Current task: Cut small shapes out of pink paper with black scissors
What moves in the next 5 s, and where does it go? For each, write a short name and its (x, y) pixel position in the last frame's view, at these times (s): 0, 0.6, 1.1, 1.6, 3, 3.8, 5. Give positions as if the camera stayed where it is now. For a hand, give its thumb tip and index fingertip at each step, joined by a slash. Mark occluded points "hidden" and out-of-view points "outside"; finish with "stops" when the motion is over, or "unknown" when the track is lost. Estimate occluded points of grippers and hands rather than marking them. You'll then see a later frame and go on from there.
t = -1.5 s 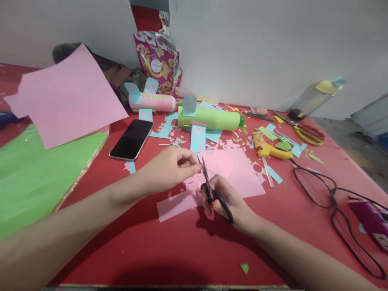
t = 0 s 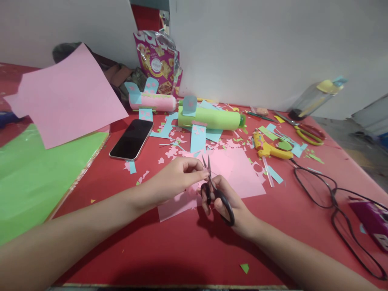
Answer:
black-handled scissors: (213, 189) (213, 184) (224, 182) (215, 183) (208, 194) (208, 191) (225, 172)
tiny pink paper cutout: (207, 171) (208, 174) (207, 194) (201, 166) (196, 171) (194, 166) (190, 158)
left hand: (209, 173)/(201, 181) (208, 173)/(201, 181) (202, 199)/(199, 209) (201, 168)/(195, 176) (197, 171)/(191, 178) (196, 169)/(191, 175) (187, 161)/(186, 167)
right hand: (217, 199)/(215, 195) (214, 195)/(218, 190) (206, 194)/(223, 184) (212, 199)/(217, 187) (212, 210)/(213, 198) (209, 205)/(213, 197) (214, 182)/(226, 178)

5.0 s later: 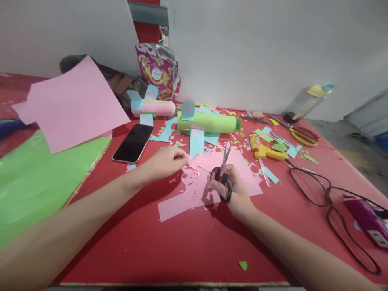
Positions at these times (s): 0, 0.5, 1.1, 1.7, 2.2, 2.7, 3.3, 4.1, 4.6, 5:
black-handled scissors: (222, 172) (224, 172) (217, 170) (216, 172) (217, 172) (217, 171) (219, 167) (227, 162) stops
tiny pink paper cutout: (189, 159) (179, 152) (183, 147) (195, 138) (204, 134) hidden hidden hidden hidden hidden
left hand: (186, 162)/(185, 169) (176, 151)/(173, 159) (183, 147)/(182, 155) (196, 142)/(193, 144) (201, 140)/(198, 143) (195, 132)/(195, 134) (197, 181)/(195, 170) (192, 173)/(193, 176) (184, 160)/(188, 160) (178, 156)/(183, 150)
right hand: (211, 181)/(223, 177) (214, 180)/(225, 176) (220, 177)/(224, 174) (223, 176)/(223, 175) (224, 177)/(223, 175) (225, 177)/(224, 176) (226, 172)/(225, 170) (232, 166)/(232, 163) stops

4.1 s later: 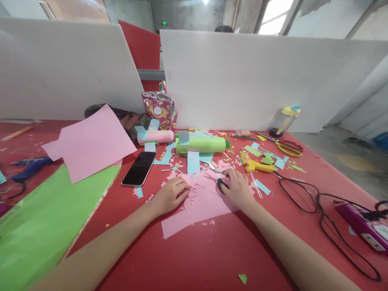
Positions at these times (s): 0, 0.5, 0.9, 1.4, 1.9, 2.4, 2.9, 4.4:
black-handled scissors: (219, 177) (220, 177) (219, 176) (218, 176) (217, 178) (224, 171) (233, 172) (217, 188)
small pink paper sheet: (208, 181) (208, 181) (208, 181) (208, 181) (209, 180) (208, 168) (216, 173) (208, 154)
left hand: (189, 190)/(190, 192) (181, 179)/(185, 179) (177, 176)/(181, 170) (197, 188)/(200, 182) (199, 184)/(203, 187) (190, 184)/(197, 173) (196, 195)/(208, 182) (198, 196)/(201, 175)
right hand: (223, 181)/(223, 177) (223, 180)/(224, 179) (223, 180)/(224, 179) (222, 180)/(223, 178) (222, 180)/(221, 179) (225, 177)/(227, 172) (226, 172)/(236, 170) (216, 194)/(214, 191)

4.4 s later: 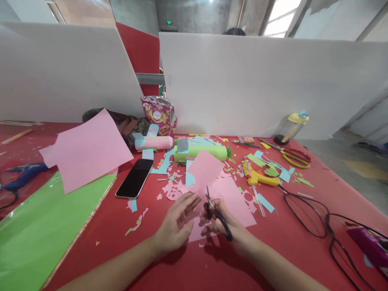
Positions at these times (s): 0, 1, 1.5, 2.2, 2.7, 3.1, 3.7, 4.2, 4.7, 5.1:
small pink paper sheet: (205, 172) (200, 173) (201, 172) (202, 174) (201, 177) (206, 178) (205, 178) (207, 178) (209, 183) (212, 188)
left hand: (193, 218)/(197, 196) (193, 224)/(201, 199) (191, 218)/(198, 196) (191, 221)/(199, 199) (191, 216)/(198, 198) (188, 211)/(194, 194) (190, 219)/(197, 197) (190, 220)/(199, 203) (188, 215)/(196, 199) (186, 213)/(192, 193)
right hand: (212, 221)/(211, 213) (212, 217)/(212, 214) (208, 215)/(212, 215) (208, 219)/(211, 216) (206, 217)/(211, 218) (204, 216)/(211, 216) (204, 219)/(210, 217) (206, 219)/(209, 217) (204, 217)/(211, 217) (203, 219)/(211, 218)

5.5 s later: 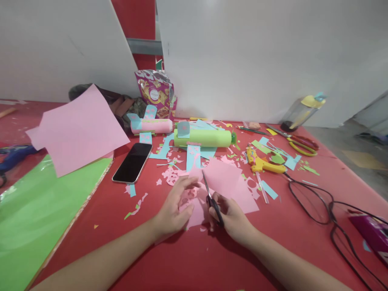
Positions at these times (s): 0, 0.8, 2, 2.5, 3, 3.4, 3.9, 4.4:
small pink paper sheet: (220, 177) (217, 177) (221, 178) (217, 178) (214, 180) stops
left hand: (192, 203)/(199, 179) (193, 203)/(200, 180) (193, 208)/(205, 187) (189, 202)/(200, 184) (191, 205)/(201, 182) (192, 208)/(204, 188) (190, 202)/(199, 183) (191, 204)/(201, 184)
right hand: (205, 206)/(215, 208) (219, 200)/(208, 206) (215, 204)/(215, 205) (215, 204)/(218, 206) (212, 205)/(217, 206) (213, 206)/(215, 207) (211, 206)/(217, 206) (209, 208)/(215, 207)

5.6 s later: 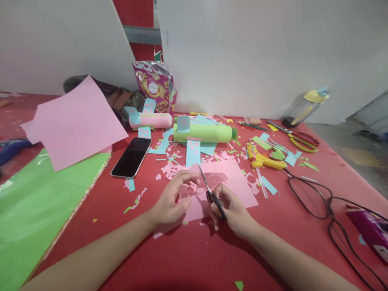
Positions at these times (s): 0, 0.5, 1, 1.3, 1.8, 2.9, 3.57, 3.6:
black-handled scissors: (211, 194) (209, 195) (211, 195) (211, 193) (211, 193) (226, 185) stops
small rounded pink paper cutout: hidden (195, 172) (199, 178) (195, 174) (193, 172) (211, 194) (199, 192) (193, 184)
left hand: (191, 197)/(200, 178) (190, 199)/(200, 181) (190, 202)/(201, 186) (190, 196)/(198, 181) (189, 194)/(198, 174) (196, 213)/(212, 200) (191, 194)/(197, 192) (188, 188)/(194, 183)
right hand: (209, 202)/(218, 200) (209, 203)/(216, 201) (211, 202)/(216, 201) (209, 201)/(218, 200) (209, 202)/(219, 200) (215, 197)/(228, 188) (218, 195)/(230, 186) (218, 195)/(229, 185)

